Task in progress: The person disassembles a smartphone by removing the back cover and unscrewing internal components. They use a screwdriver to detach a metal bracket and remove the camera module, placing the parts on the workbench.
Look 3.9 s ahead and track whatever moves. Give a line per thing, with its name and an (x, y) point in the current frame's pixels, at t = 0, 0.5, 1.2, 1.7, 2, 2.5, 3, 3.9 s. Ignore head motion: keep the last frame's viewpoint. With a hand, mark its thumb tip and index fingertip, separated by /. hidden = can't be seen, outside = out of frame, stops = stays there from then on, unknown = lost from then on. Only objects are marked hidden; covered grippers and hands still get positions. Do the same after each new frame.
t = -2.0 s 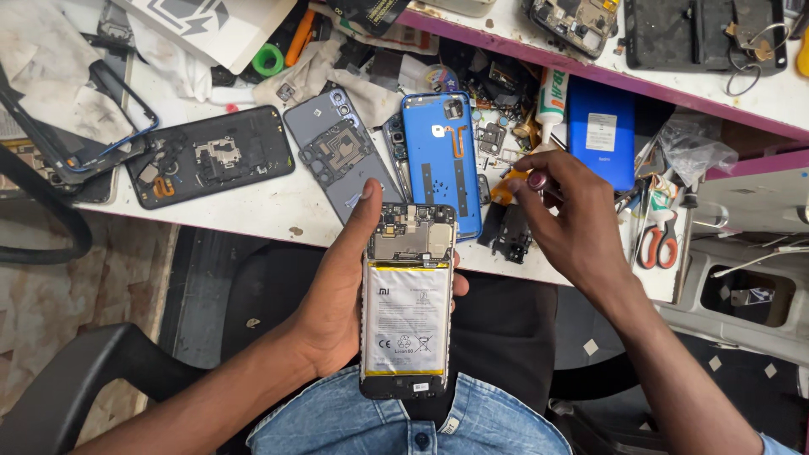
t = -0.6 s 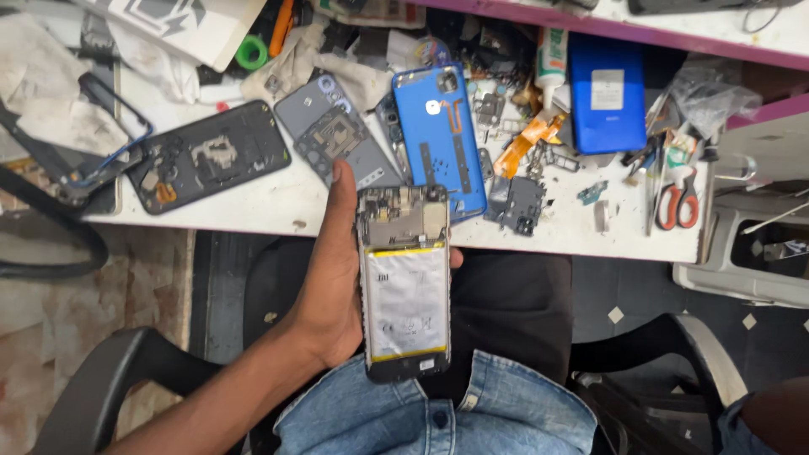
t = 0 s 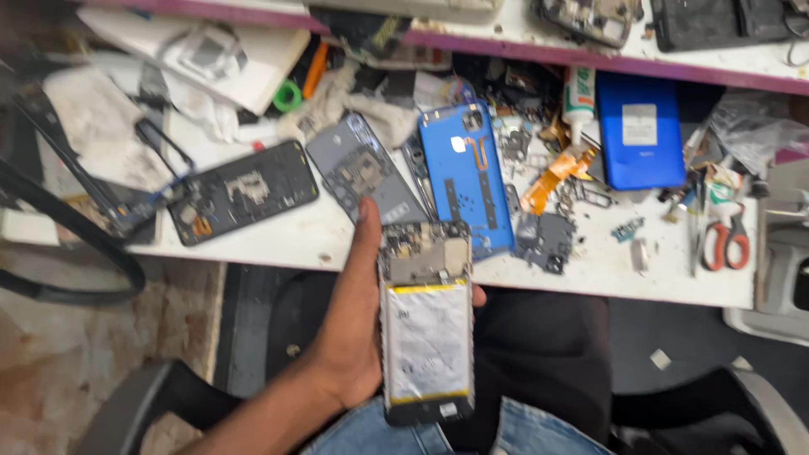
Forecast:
opened smartphone with exposed silver battery: (427, 322) (416, 314) (407, 314) (409, 307) (405, 305) (403, 304) (406, 304) (422, 331)
left hand: (361, 203)/(464, 249) (350, 206)/(448, 242) (343, 204)/(434, 244) (346, 197)/(434, 238) (342, 196)/(431, 233) (339, 195)/(431, 234) (353, 195)/(435, 234) (392, 217)/(452, 274)
right hand: (568, 141)/(569, 136) (601, 152)/(599, 144) (498, 226)/(460, 225) (482, 232)/(460, 227) (481, 232)/(468, 222) (477, 234)/(472, 221) (519, 190)/(511, 178) (566, 230)/(571, 235)

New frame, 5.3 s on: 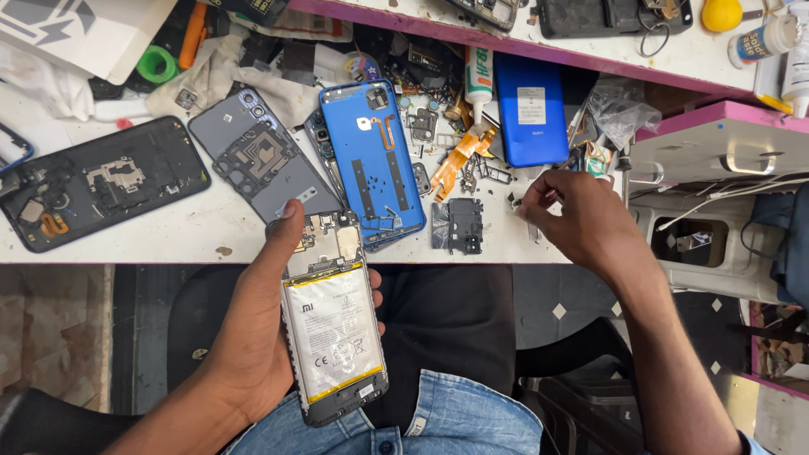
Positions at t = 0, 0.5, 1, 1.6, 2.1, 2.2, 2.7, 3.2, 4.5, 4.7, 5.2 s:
opened smartphone with exposed silver battery: (331, 318) (335, 320) (330, 320) (340, 326) (363, 353) (369, 354) (372, 357) (371, 360) (338, 327) (325, 315) (309, 316)
small screwdriver with red cap: (551, 196) (507, 211) (533, 201) (503, 235) (470, 272) (474, 273) (467, 269) hidden hidden hidden (481, 215)
black motherboard cover with camera frame: (458, 225) (458, 225) (492, 201) (481, 203) (378, 300) (380, 299) (379, 298) (379, 301) (506, 217) (501, 219) hidden
left hand: (285, 206)/(355, 251) (284, 212)/(354, 253) (277, 207)/(357, 247) (288, 218)/(381, 249) (318, 242)/(406, 267) (324, 250)/(409, 273) (327, 251)/(411, 278) (334, 256)/(417, 283) (286, 233)/(361, 260) (264, 211)/(350, 235) (256, 212)/(340, 238)
right hand: (525, 213)/(528, 206) (470, 247)/(493, 200) (499, 216)/(500, 177) (516, 224)/(500, 199) (421, 285)/(424, 267) (417, 283)/(419, 265) (410, 282)/(415, 254) (405, 288)/(412, 253) (509, 194)/(515, 184) (507, 196)/(512, 184) (444, 209)/(446, 201)

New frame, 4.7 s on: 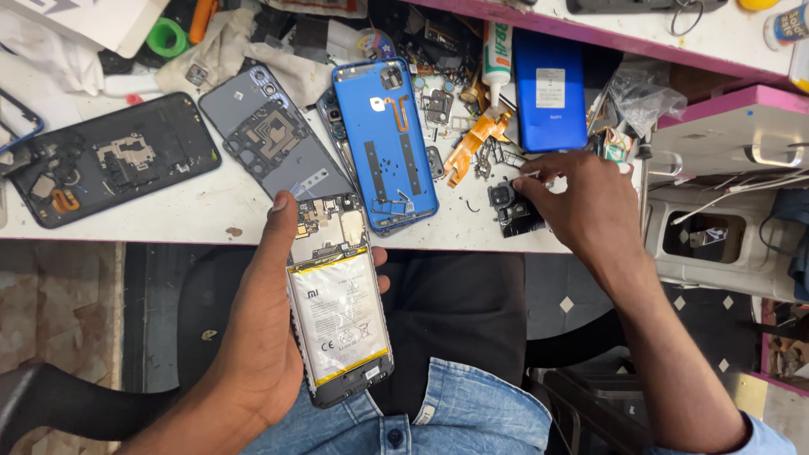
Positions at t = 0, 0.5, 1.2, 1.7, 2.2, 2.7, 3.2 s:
opened smartphone with exposed silver battery: (339, 300) (322, 300) (322, 307) (356, 380) (381, 366) (366, 379) (339, 393)
small screwdriver with red cap: hidden (495, 203) (475, 162) (459, 151) (453, 137) (525, 129) (537, 134)
light blue phone back cover with black strips: (384, 143) (384, 143) (384, 143) (384, 143) (379, 146) (451, 124) (465, 124)
left hand: (278, 192)/(363, 219) (270, 193)/(353, 222) (284, 200)/(362, 242) (401, 329)/(393, 319) (383, 324)/(354, 336) (383, 321)/(358, 325) (384, 296)/(359, 292)
right hand: (521, 184)/(527, 172) (457, 196)/(459, 188) (435, 157)/(439, 164) (421, 150)/(423, 155) (413, 139)/(417, 151) (484, 129)/(481, 132) (498, 128)/(493, 133)

